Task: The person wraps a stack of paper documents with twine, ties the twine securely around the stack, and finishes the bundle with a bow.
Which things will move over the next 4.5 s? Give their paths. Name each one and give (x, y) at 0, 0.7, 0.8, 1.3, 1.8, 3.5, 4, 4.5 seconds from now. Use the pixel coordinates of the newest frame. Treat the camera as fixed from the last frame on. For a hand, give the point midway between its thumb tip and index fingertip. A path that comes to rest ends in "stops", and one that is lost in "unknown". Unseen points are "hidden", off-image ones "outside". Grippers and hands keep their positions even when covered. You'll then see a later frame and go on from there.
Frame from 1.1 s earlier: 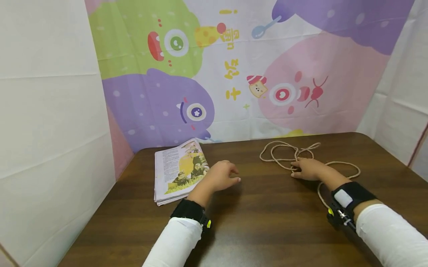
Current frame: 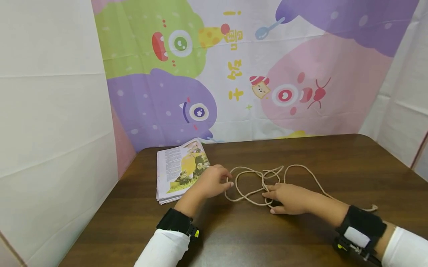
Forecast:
beige twine: (263, 184) (260, 193) (260, 193) (260, 198) (261, 198) hidden hidden (235, 200)
left hand: (229, 179) (227, 188) (226, 190) (220, 202) (204, 210) unknown
right hand: (262, 200) (258, 210) (258, 205) (278, 195) (303, 193) unknown

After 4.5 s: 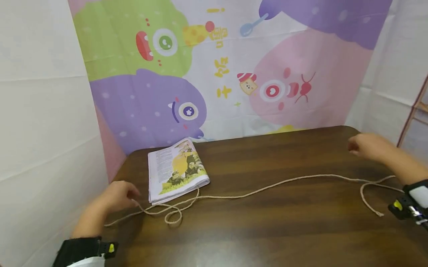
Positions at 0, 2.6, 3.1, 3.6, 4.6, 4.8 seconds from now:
beige twine: (227, 197) (243, 187) (242, 195) stops
stack of folded newspapers: (177, 171) (177, 171) (177, 171) (177, 171) (191, 168) (196, 168)
left hand: (141, 199) (154, 209) (133, 206) (139, 185) (172, 178) (177, 176)

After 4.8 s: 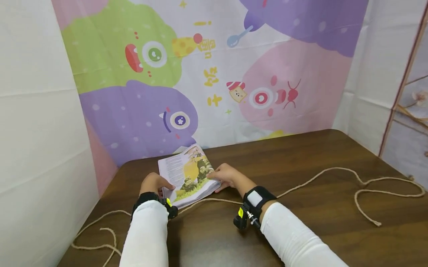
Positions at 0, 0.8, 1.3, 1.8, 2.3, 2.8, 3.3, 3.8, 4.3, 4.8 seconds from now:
beige twine: (227, 201) (227, 201) (227, 201) (227, 201) (227, 201) (227, 201) (204, 201) (205, 198) (204, 188) (207, 183)
stack of folded newspapers: (189, 176) (188, 161) (212, 152) (233, 162) (250, 190) (251, 199) (251, 199) (248, 196) (244, 188) (245, 180)
left hand: (170, 185) (166, 169) (186, 160) (202, 165) (215, 187) (216, 199) (197, 199) (195, 194) (193, 186) (195, 182)
right hand: (208, 174) (208, 162) (235, 158) (257, 165) (270, 187) (274, 197) (286, 188) (282, 181) (278, 175) (279, 170)

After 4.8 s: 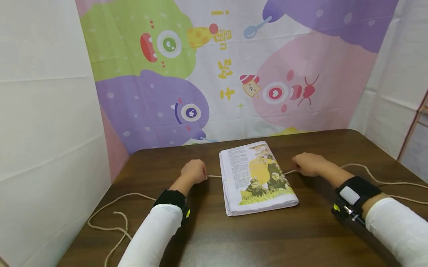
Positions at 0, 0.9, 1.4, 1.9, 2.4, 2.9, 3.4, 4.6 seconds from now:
beige twine: (217, 177) (220, 175) (219, 175) (218, 175) (218, 176) (204, 177) (212, 173) (287, 163)
left hand: (204, 175) (235, 198) (171, 191) (125, 211) (125, 227) (159, 185) (214, 139) (287, 134)
right hand: (290, 168) (289, 162) (304, 166) (302, 171) (305, 174) (308, 171) (311, 167) (308, 139)

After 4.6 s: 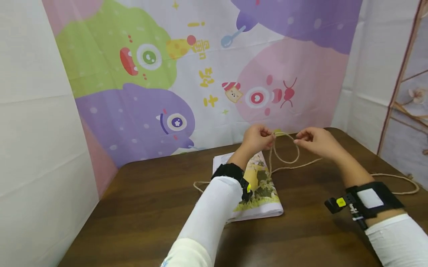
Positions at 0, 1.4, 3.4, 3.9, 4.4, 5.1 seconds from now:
beige twine: (273, 165) (255, 169) (267, 166) (266, 166) (266, 165) (241, 169)
left hand: (269, 137) (224, 171) (213, 190) (213, 195) (211, 192) (218, 133)
right hand: (290, 140) (278, 112) unknown

